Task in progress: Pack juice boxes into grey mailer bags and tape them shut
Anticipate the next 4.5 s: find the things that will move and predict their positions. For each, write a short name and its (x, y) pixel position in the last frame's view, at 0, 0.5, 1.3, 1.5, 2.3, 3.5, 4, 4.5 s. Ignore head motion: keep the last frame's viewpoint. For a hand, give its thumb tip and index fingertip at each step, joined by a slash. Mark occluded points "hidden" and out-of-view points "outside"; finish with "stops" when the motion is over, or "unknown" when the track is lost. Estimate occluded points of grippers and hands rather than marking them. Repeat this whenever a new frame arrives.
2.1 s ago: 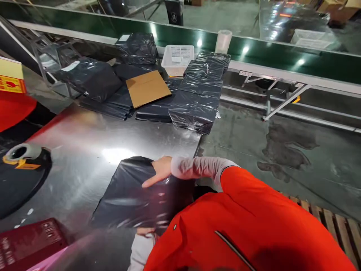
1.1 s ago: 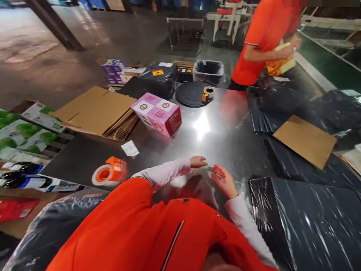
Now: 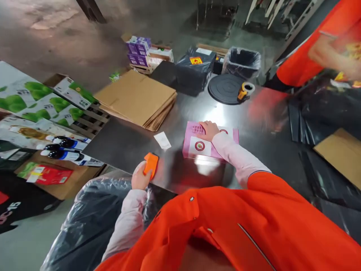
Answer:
pink and red juice box: (210, 141) (208, 149) (194, 146) (190, 145) (204, 143) (257, 149) (241, 145) (250, 167)
orange tape dispenser with clear tape: (148, 167) (194, 162) (357, 202) (330, 220) (186, 206) (264, 142) (240, 173) (237, 176)
left hand: (150, 168)/(147, 160) (180, 154)/(186, 142) (279, 169)/(275, 172) (268, 175)/(269, 181) (186, 186)/(180, 174) (234, 137)/(241, 131) (221, 166)/(219, 153) (214, 164)/(212, 152)
right hand: (194, 135)/(198, 122) (206, 190)/(205, 169) (205, 179)/(204, 168) (207, 180)/(206, 169) (193, 170)/(198, 165) (290, 144)/(287, 136) (287, 143)/(288, 140) (317, 198)/(316, 185)

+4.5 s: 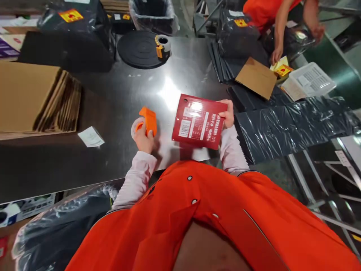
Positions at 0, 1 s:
pink and red juice box: (199, 122) (160, 134)
orange tape dispenser with clear tape: (144, 126) (102, 161)
left hand: (151, 132)/(146, 123) (111, 161)/(101, 155)
right hand: (221, 113)/(221, 104) (159, 115)/(156, 108)

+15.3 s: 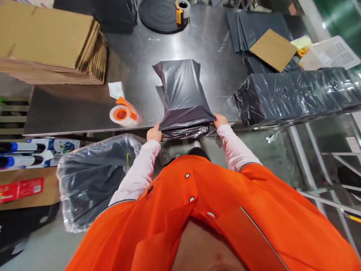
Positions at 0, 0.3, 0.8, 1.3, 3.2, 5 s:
grey mailer bag: (183, 98) (184, 98) (182, 98) (182, 96) (182, 97) (180, 90)
right hand: (214, 121)/(212, 117) (205, 114)/(207, 112) (210, 143)/(203, 135) (213, 127)/(209, 127) (218, 125)/(211, 126) (196, 94)/(197, 95)

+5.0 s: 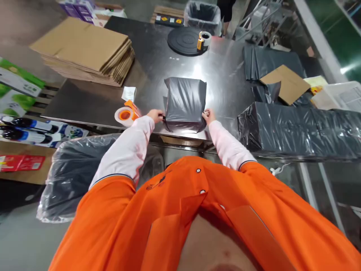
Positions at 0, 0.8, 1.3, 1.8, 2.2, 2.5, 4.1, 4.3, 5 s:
orange tape dispenser with clear tape: (127, 114) (127, 114) (124, 115) (125, 87) (148, 60) (158, 63) hidden hidden hidden
grey mailer bag: (185, 104) (187, 106) (179, 109) (172, 106) (172, 108) (172, 108) hidden hidden (179, 104)
left hand: (162, 119)/(162, 120) (163, 113)/(167, 111) (140, 107)/(134, 107) (120, 84)/(120, 82) (140, 55)/(152, 57) (151, 59)/(162, 62) unknown
right hand: (200, 110)/(201, 111) (195, 120)/(179, 120) (156, 124)/(150, 112) (167, 76)/(167, 79) (162, 60)/(163, 55) (169, 58)/(174, 61) unknown

